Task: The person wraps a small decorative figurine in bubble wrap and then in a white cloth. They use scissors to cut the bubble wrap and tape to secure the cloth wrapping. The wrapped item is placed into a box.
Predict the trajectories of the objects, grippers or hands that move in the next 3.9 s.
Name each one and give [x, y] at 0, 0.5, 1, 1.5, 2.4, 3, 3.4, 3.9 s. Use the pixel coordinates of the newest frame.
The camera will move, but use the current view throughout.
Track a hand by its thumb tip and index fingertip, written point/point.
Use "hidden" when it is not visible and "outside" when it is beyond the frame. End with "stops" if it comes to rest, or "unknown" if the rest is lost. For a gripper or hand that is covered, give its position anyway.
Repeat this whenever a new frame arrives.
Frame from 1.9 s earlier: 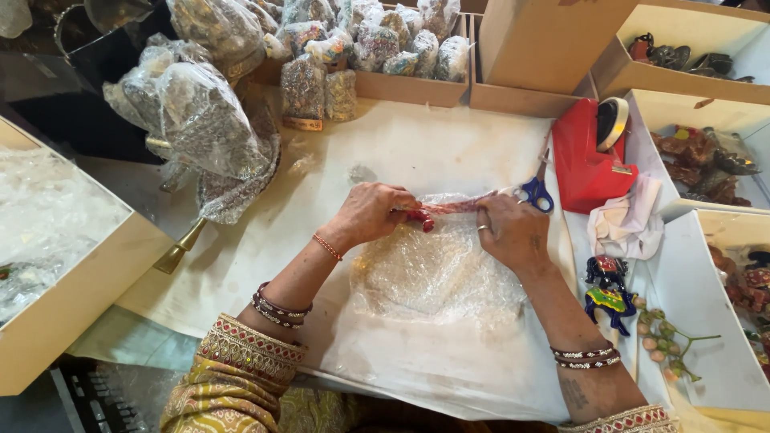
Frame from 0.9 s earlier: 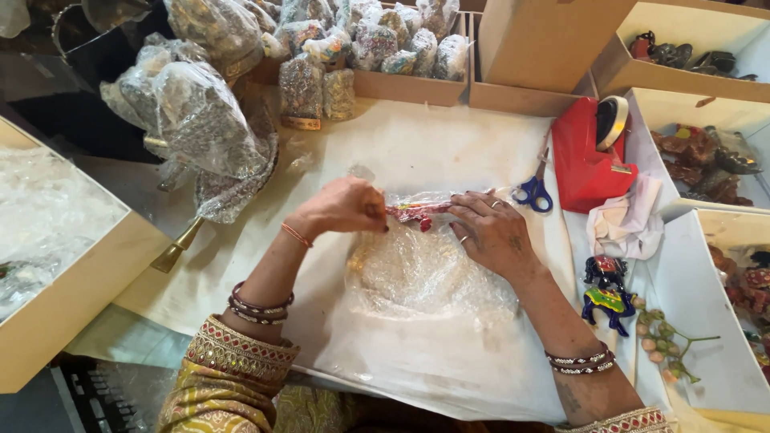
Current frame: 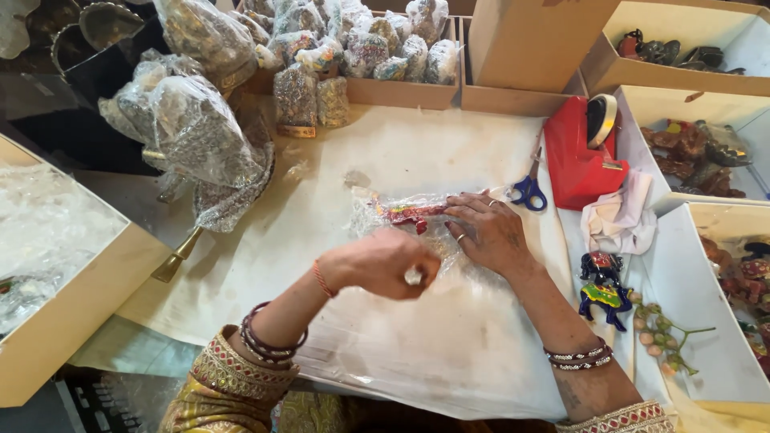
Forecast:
red painted figurine: [423, 213] [424, 214] [421, 219] [418, 223] [424, 222] [437, 222] stops
clear bubble wrap sheet: [421, 235] [424, 211] [406, 206] [418, 213] [424, 223] [416, 213] [437, 216] [443, 219]
left hand: [419, 289]/[422, 286] [399, 180]/[400, 173] [340, 152]/[375, 140] [379, 239]/[377, 194] [337, 145]/[338, 152] [432, 267]/[422, 259] [412, 229]/[397, 201] [413, 211]/[402, 196]
right hand: [451, 225]/[448, 210] [457, 223]/[455, 206] [461, 222]/[452, 203] [461, 219]/[458, 203] [467, 220]/[468, 204] [470, 211]/[469, 206] [475, 211]/[467, 205] [479, 207]/[468, 200]

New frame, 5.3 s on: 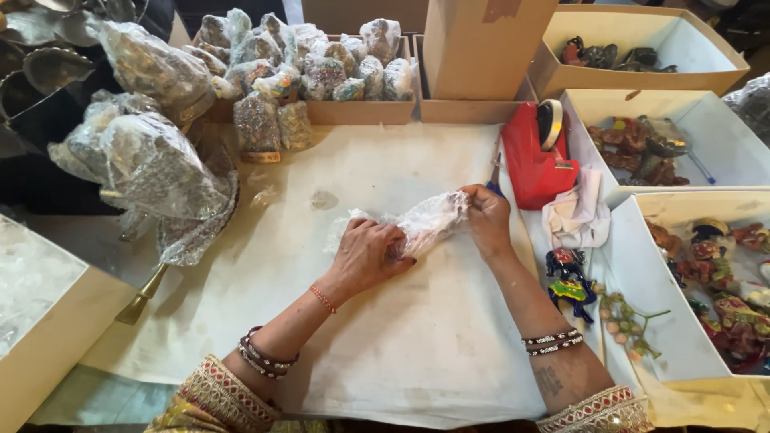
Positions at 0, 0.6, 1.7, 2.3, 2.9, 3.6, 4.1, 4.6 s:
red painted figurine: [409, 232] [408, 236] [386, 187] [400, 233] [396, 229] [392, 237] [396, 245] [379, 204]
clear bubble wrap sheet: [415, 225] [418, 226] [403, 180] [414, 217] [403, 223] [392, 237] [394, 243] [383, 203]
left hand: [411, 264]/[398, 243] [406, 269]/[396, 242] [377, 207]/[381, 203] [406, 245]/[401, 223] [397, 238]/[393, 235] [385, 245]/[383, 238] [390, 255]/[388, 246] [370, 215]/[364, 209]
right hand: [458, 202]/[455, 196] [445, 224]/[447, 227] [435, 214]/[438, 216] [427, 215]/[420, 216] [422, 216]/[408, 220] [401, 245]/[399, 234] [398, 253]/[406, 245] [467, 194]/[473, 182]

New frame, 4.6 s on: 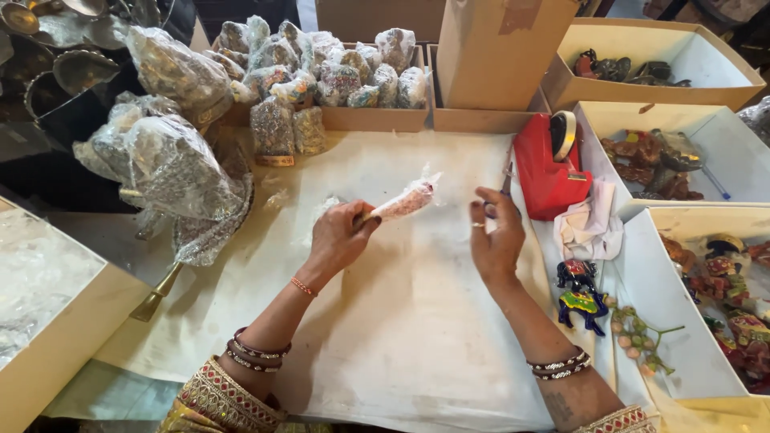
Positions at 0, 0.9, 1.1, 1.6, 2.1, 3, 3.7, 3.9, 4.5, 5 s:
red painted figurine: [387, 210] [396, 225] [397, 228] [398, 231] [392, 215] [400, 235] [403, 235] [398, 244] [397, 255] [394, 233]
clear bubble wrap sheet: [391, 209] [400, 223] [401, 226] [403, 229] [395, 212] [400, 235] [403, 235] [400, 242] [397, 254] [399, 230]
left hand: [378, 221]/[372, 215] [388, 234]/[384, 229] [386, 234]/[381, 229] [389, 240]/[386, 233] [383, 223]/[378, 217] [393, 242]/[392, 236] [400, 240]/[399, 217] [385, 242]/[385, 235] [391, 263]/[384, 276] [399, 248]/[393, 251]
right hand: [477, 202]/[482, 191] [482, 193]/[484, 190] [444, 212]/[460, 182] [452, 215]/[444, 219] [453, 209]/[471, 192] [409, 243]/[417, 224] [422, 239]/[417, 231] [420, 244]/[413, 234] [413, 252]/[405, 249] [423, 245]/[406, 235]

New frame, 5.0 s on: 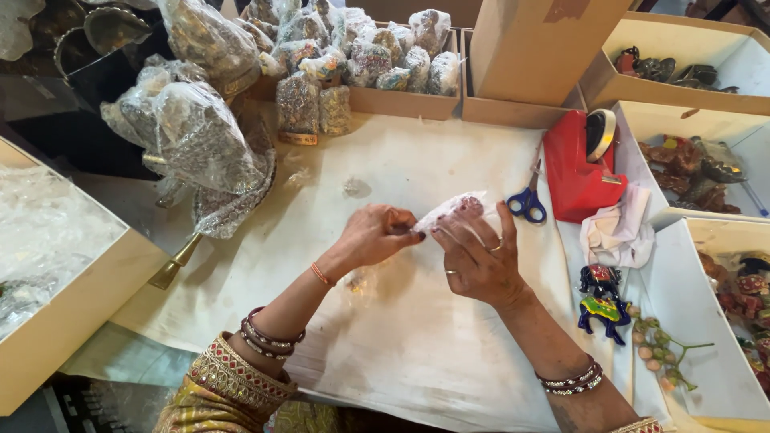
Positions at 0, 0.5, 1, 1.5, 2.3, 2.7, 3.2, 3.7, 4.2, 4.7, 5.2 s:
red painted figurine: [421, 226] [425, 240] [433, 241] [434, 247] [436, 247] [434, 250] stops
clear bubble wrap sheet: [426, 224] [425, 240] [433, 241] [436, 247] stops
piece of clear tape: hidden hidden hidden hidden hidden hidden hidden hidden [613, 157] [609, 193] [610, 203]
right hand: [450, 240]/[435, 229] [442, 240]/[441, 235] [443, 236]/[447, 236] [460, 225]/[462, 219] [457, 231]/[454, 221] [479, 209]/[478, 208] [586, 168]/[584, 169] [603, 172]/[608, 175] [616, 164]/[617, 169] [609, 197]/[609, 208] [608, 207]/[609, 217]

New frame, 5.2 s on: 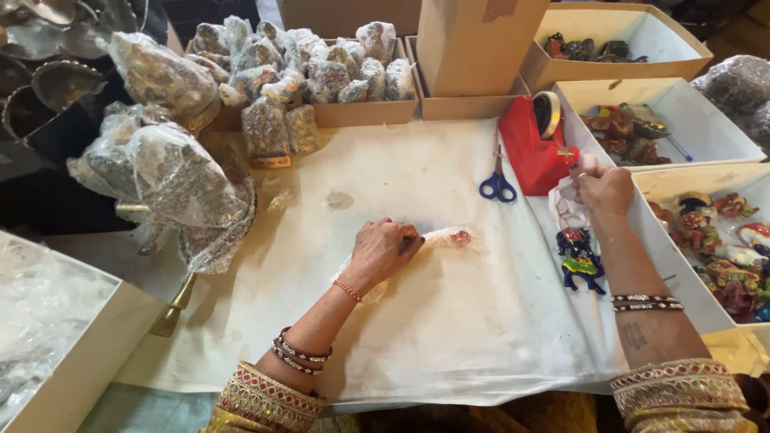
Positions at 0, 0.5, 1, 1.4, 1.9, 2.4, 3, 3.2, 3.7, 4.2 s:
red painted figurine: [426, 239] [424, 238] [421, 241] [423, 243] [424, 237] [422, 238] [413, 228] [403, 216] [401, 201] [401, 207]
clear bubble wrap sheet: [430, 238] [428, 237] [421, 241] [423, 243] [428, 233] [427, 235] [416, 226] [407, 213] [404, 198] [404, 204]
piece of clear tape: [573, 166] [466, 226] [423, 232] [425, 234] [424, 238] [422, 240] hidden hidden hidden hidden
left hand: [418, 240]/[411, 245] [418, 240]/[411, 244] [418, 241]/[413, 217] [417, 240]/[420, 229] [411, 238]/[418, 238] [413, 238]/[415, 239] [411, 239]/[408, 230] [399, 222]/[399, 222] [397, 212]/[393, 202] [397, 219]/[396, 212]
right hand: [572, 170]/[574, 179] [485, 233]/[475, 229] [426, 229]/[428, 245] [426, 231]/[427, 246] [429, 243]/[431, 253] [427, 250]/[447, 259] [450, 228]/[464, 234] [454, 226]/[475, 194] [442, 218]/[479, 171] [466, 198]/[462, 182]

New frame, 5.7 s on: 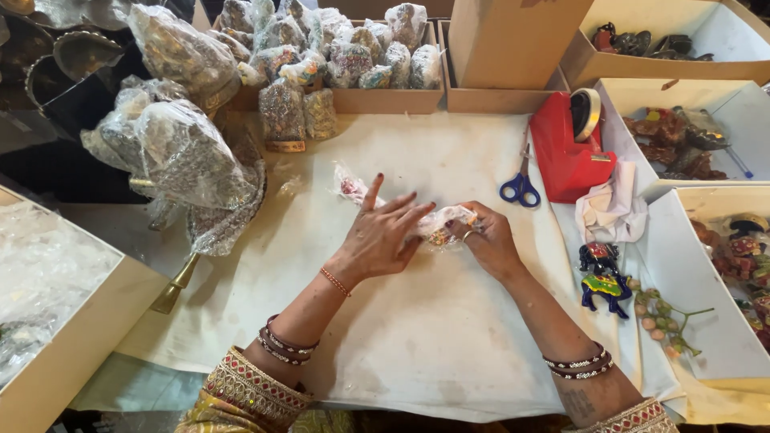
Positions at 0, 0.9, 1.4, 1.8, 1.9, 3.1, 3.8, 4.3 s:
clear bubble wrap sheet: [419, 220] [413, 220] [411, 220] [410, 219] [409, 219] [407, 224] [394, 219] [393, 215]
left hand: [415, 232]/[429, 199] [414, 234]/[433, 210] [437, 237]/[437, 218] [429, 235]/[431, 222] [428, 235]/[432, 222] [433, 239]/[429, 205] [441, 238]/[448, 227] [435, 231]/[434, 208]
right hand: [451, 224]/[447, 216] [459, 217]/[461, 211] [461, 221]/[460, 208] [457, 236]/[453, 189] [452, 233]/[444, 202] [455, 237]/[448, 218] [442, 239]/[442, 226] [449, 237]/[439, 223]

